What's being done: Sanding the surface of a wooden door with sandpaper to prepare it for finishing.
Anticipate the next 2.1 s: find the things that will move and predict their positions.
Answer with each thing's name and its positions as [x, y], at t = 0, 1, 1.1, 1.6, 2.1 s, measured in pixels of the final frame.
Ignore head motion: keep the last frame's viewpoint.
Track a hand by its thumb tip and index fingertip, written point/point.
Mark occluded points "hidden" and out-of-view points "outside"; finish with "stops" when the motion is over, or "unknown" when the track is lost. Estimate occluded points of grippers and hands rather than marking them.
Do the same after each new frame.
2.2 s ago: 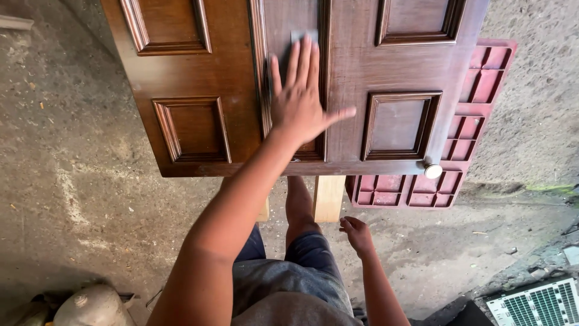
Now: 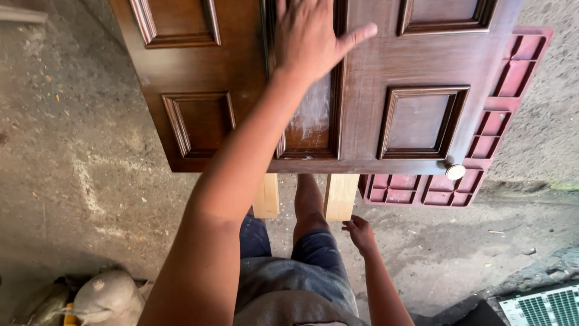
small folded gray sandpaper: hidden [294, 71] [293, 98] [293, 62] [294, 68]
left hand: [378, 44]/outside [355, 125]/[307, 70] [350, 145]/[305, 92] [347, 121]/[305, 62] [346, 127]/[305, 68]
right hand: [346, 220]/[343, 217] [347, 210]/[350, 209] [349, 209]/[351, 208] [351, 214]/[348, 212] [350, 213]/[348, 212]

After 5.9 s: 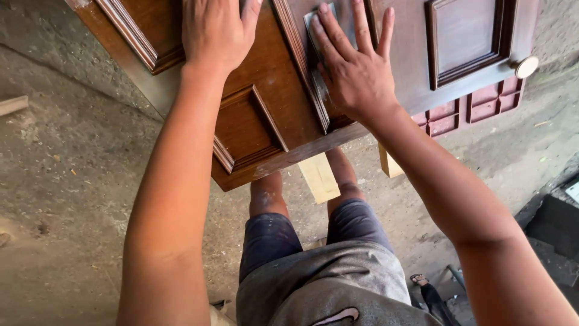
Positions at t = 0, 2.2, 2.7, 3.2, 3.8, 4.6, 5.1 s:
small folded gray sandpaper: [324, 29] hidden hidden hidden [330, 62] [261, 227] [314, 79]
right hand: [314, 63]/[313, 16] outside unknown

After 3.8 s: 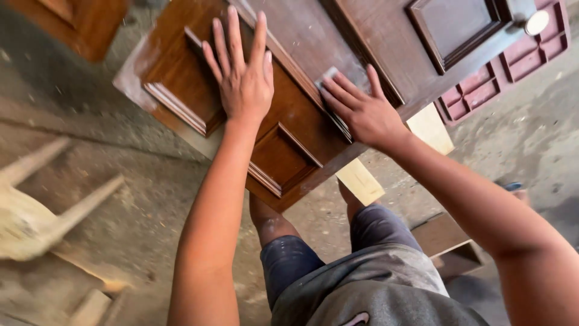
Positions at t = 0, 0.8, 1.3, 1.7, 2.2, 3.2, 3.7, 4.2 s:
small folded gray sandpaper: [333, 84] [315, 238] [320, 106] [321, 72] [327, 71] [356, 113] [357, 101] [362, 102]
left hand: [268, 52]/[258, 22] [305, 236]/[311, 229] [302, 121]/[329, 110] [295, 72]/[324, 87] [289, 64]/[322, 92] [331, 112]/[349, 126] [346, 84]/[365, 102] [333, 101]/[357, 119]
right hand: [341, 110]/[318, 87] [315, 255]/[341, 223] [322, 222]/[336, 209] [321, 177]/[322, 169] [318, 174]/[302, 184] [320, 172]/[305, 172] stops

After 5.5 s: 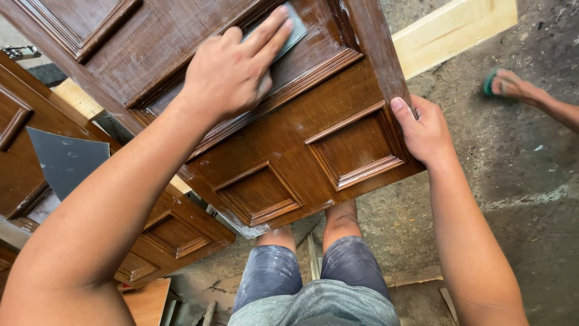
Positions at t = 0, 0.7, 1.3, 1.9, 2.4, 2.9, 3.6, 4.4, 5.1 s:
small folded gray sandpaper: [284, 33] [302, 17] [304, 24] [302, 22] [307, 26] [299, 16] [303, 12] [316, 25] [304, 21]
left hand: [271, 75]/[291, 22] [293, 43]/[323, 9] [295, 66]/[331, 29] [289, 67]/[318, 22] [281, 70]/[315, 22] [274, 66]/[306, 6] [287, 50]/[312, 5] [297, 67]/[325, 36] [291, 73]/[321, 33]
right hand: [395, 99]/[386, 103] [397, 98]/[396, 112] [393, 96]/[402, 116] [388, 93]/[386, 110] [386, 94]/[388, 114] [387, 94]/[387, 111] [387, 94]/[386, 111] [391, 96]/[394, 112] [389, 103]/[393, 95]

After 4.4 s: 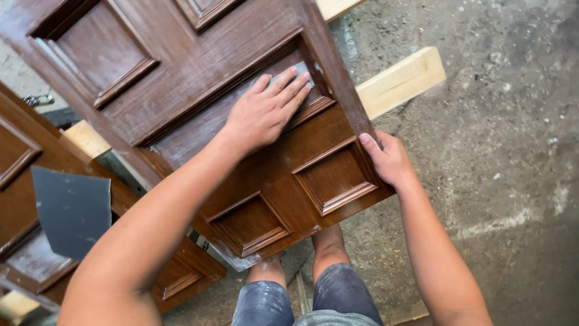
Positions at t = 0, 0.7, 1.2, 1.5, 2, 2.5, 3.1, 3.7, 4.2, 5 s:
small folded gray sandpaper: [297, 80] [287, 76] [286, 75] [287, 71] [293, 91] [294, 92] [276, 72] [285, 95] [297, 89] [273, 85]
left hand: [283, 111]/[304, 87] [278, 116]/[301, 85] [284, 113]/[304, 83] [285, 111]/[304, 79] [282, 114]/[301, 87] [280, 112]/[300, 87] [275, 106]/[295, 80] [283, 123]/[301, 98] [287, 121]/[305, 96] [265, 113]/[284, 91]
right hand: [361, 133]/[365, 146] [359, 138]/[363, 133] [359, 136]/[354, 141] stops

